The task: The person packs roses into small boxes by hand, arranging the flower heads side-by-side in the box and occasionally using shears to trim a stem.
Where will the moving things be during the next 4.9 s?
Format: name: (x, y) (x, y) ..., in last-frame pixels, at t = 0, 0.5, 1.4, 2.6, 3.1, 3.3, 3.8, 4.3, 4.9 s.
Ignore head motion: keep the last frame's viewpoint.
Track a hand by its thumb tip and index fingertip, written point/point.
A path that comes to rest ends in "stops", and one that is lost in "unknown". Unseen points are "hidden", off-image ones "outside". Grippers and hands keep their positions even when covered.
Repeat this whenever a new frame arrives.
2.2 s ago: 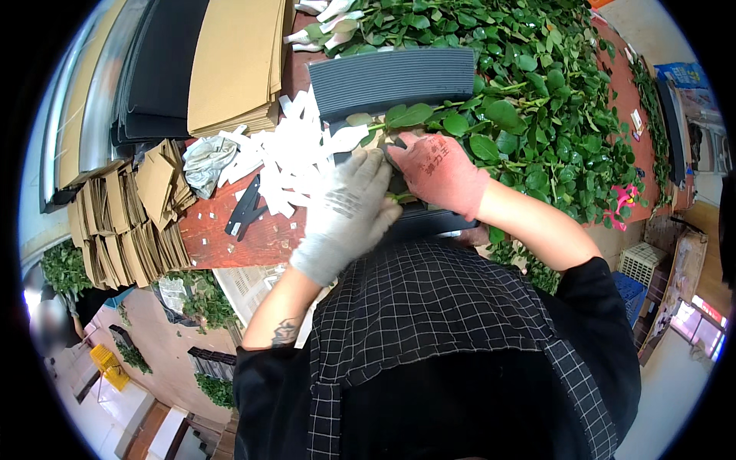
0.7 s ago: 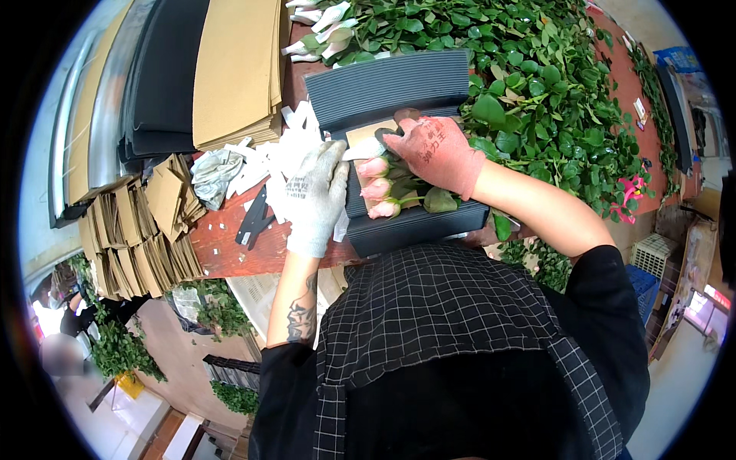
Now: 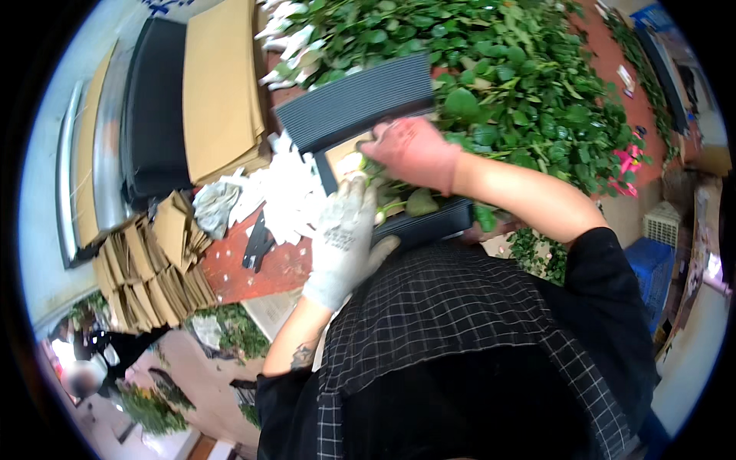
leafy rose with white bud sleeve: hidden hidden hidden outside (356, 18) (342, 24) (342, 24) (358, 16) (376, 48)
left hand: (386, 239)/(367, 189) (386, 206)/(365, 160) (388, 210)/(365, 167) (391, 213)/(367, 169) (393, 213)/(369, 170) (394, 213)/(370, 170) (364, 215)/(355, 178) (310, 51)/(294, 26) (335, 96)/(329, 79)
right hand: (382, 160)/(367, 149) (491, 100)/(462, 66) (511, 121)/(482, 93) outside (374, 27)/(367, 23) outside (366, 19)/(358, 18) outside (347, 29)/(346, 30)

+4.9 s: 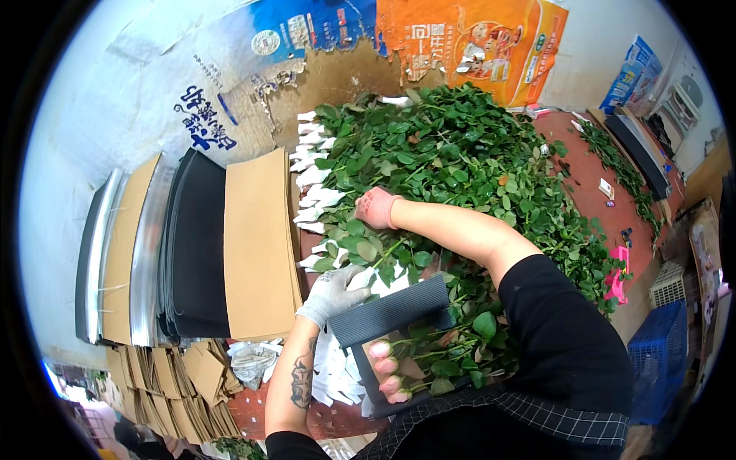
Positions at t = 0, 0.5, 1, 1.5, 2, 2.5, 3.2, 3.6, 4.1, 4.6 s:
leafy rose with white bud sleeve: (400, 246) (391, 218) (380, 232) stops
pink rose with leafy stem: (379, 205) outside (648, 201) (465, 305) (431, 308) (428, 319) (429, 316) (435, 318) (434, 320) (419, 329)
white mesh bud sleeve: (327, 199) (342, 231) (363, 275) (393, 332) (373, 336) (370, 353) (371, 338) (371, 338) (355, 347) hidden
left hand: (368, 292)/(360, 271) (342, 253)/(335, 237) (389, 353)/(385, 326) (412, 371)/(400, 340) (426, 380)/(405, 352) (429, 384)/(405, 357) (428, 383)/(404, 356) (365, 347)/(360, 340) (331, 361)/(326, 358) (359, 374)/(355, 362)

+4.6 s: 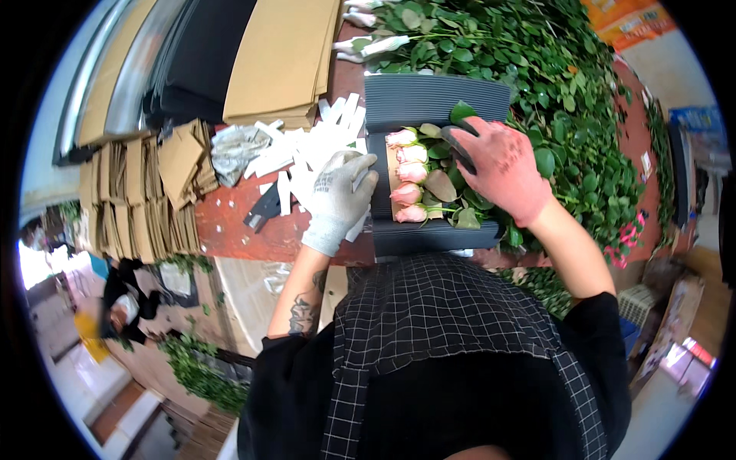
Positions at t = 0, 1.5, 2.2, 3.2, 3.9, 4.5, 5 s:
pink rose with leafy stem: (469, 136) (635, 448) hidden hidden hidden hidden hidden
pink rose with leafy stem: hidden hidden hidden outside outside hidden (518, 147)
white mesh bud sleeve: hidden hidden hidden hidden outside (425, 23) (430, 131)
left hand: (370, 175)/(369, 160) (404, 194)/(410, 154) (429, 224)/(423, 176) (431, 217)/(427, 175) (429, 216)/(424, 174) (429, 208)/(430, 167) (424, 202)/(426, 161)

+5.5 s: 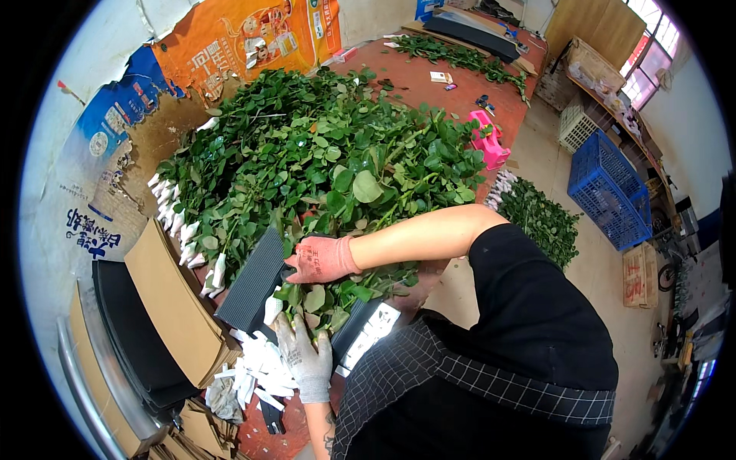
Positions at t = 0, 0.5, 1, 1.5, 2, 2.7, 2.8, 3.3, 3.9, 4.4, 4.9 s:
pink rose with leafy stem: (313, 251) (314, 259) (314, 258) (313, 260) (317, 259) (310, 265) (311, 262) (300, 266) (306, 259) (330, 243) (337, 201)
white mesh bud sleeve: (273, 310) (275, 307) (276, 306) (282, 306) (278, 303) (267, 331) hidden hidden hidden hidden hidden
left hand: (321, 336)/(296, 318) (324, 335)/(300, 316) (323, 331)/(296, 313) (335, 326)/(305, 311) (273, 323)/(266, 320) (260, 357)/(257, 359) (246, 372)/(240, 370) (283, 344)/(273, 336) (331, 331)/(303, 316) (324, 296)/(281, 265) (306, 297)/(271, 270)
right hand: (304, 275)/(293, 276) (316, 279)/(290, 267) (297, 291)/(287, 291) (303, 286)/(290, 286) (299, 291)/(291, 289) (295, 291)/(291, 291) (298, 287)/(292, 288) (299, 287)/(289, 285) (300, 269)/(276, 260) (334, 251)/(306, 239) (345, 191)/(316, 176)

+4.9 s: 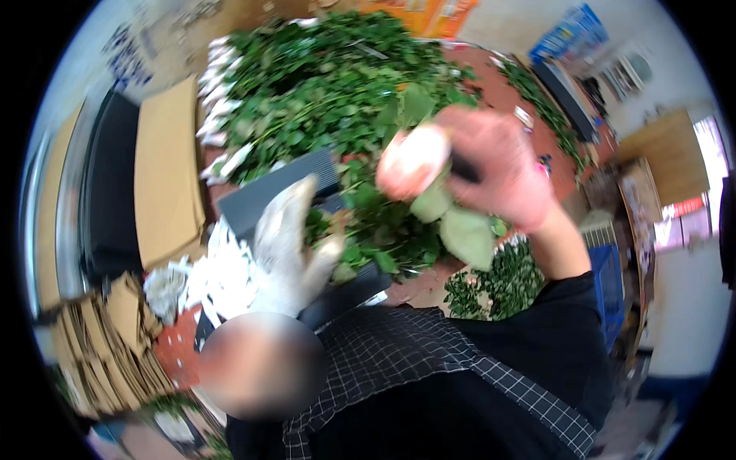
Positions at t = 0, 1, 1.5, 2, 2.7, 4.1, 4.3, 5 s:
pink rose with leafy stem: (443, 167) (566, 331) hidden hidden hidden hidden hidden hidden
pink rose with leafy stem: hidden hidden (266, 98) (315, 48) (387, 83) (376, 161) (398, 159) (346, 191)
white mesh bud sleeve: hidden hidden (214, 103) (245, 43) (271, 146) hidden hidden hidden
left hand: (336, 238)/(318, 190) (312, 272)/(300, 234) (329, 276)/(309, 238) (327, 277)/(308, 240) (277, 245)/(227, 180) (335, 232)/(298, 166) (360, 229)/(325, 169) (328, 271)/(302, 239)
right hand: (454, 163)/(441, 131) (576, 316)/(587, 306) (306, 106)/(295, 102) (316, 44)/(316, 43) (422, 84)/(396, 57) (399, 171)/(380, 142) (403, 176)/(380, 149) (361, 189)/(342, 184)

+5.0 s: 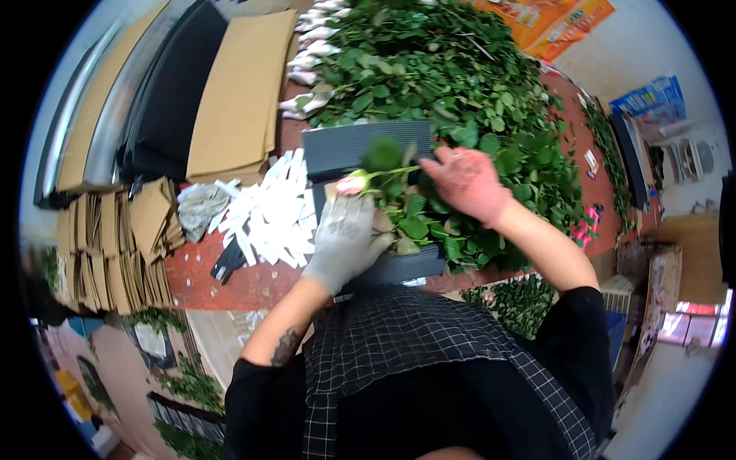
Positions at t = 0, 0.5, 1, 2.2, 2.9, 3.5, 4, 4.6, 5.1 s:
pink rose with leafy stem: (425, 168) (407, 172) stops
left hand: (384, 238)/(369, 199) (373, 243)/(364, 207) (318, 231)/(315, 218) (334, 245)/(326, 203) (316, 229)/(316, 221) (334, 223)/(330, 227) (330, 223)/(325, 227) (354, 275)/(357, 253) (323, 259)/(318, 247)
right hand: (442, 171)/(425, 160) (423, 195)/(409, 167) (382, 253)/(381, 239) (379, 251)/(377, 244) (375, 250)/(375, 242) (375, 249)/(376, 243) (372, 251)/(372, 242) (380, 244)/(370, 224) (378, 239)/(366, 222)

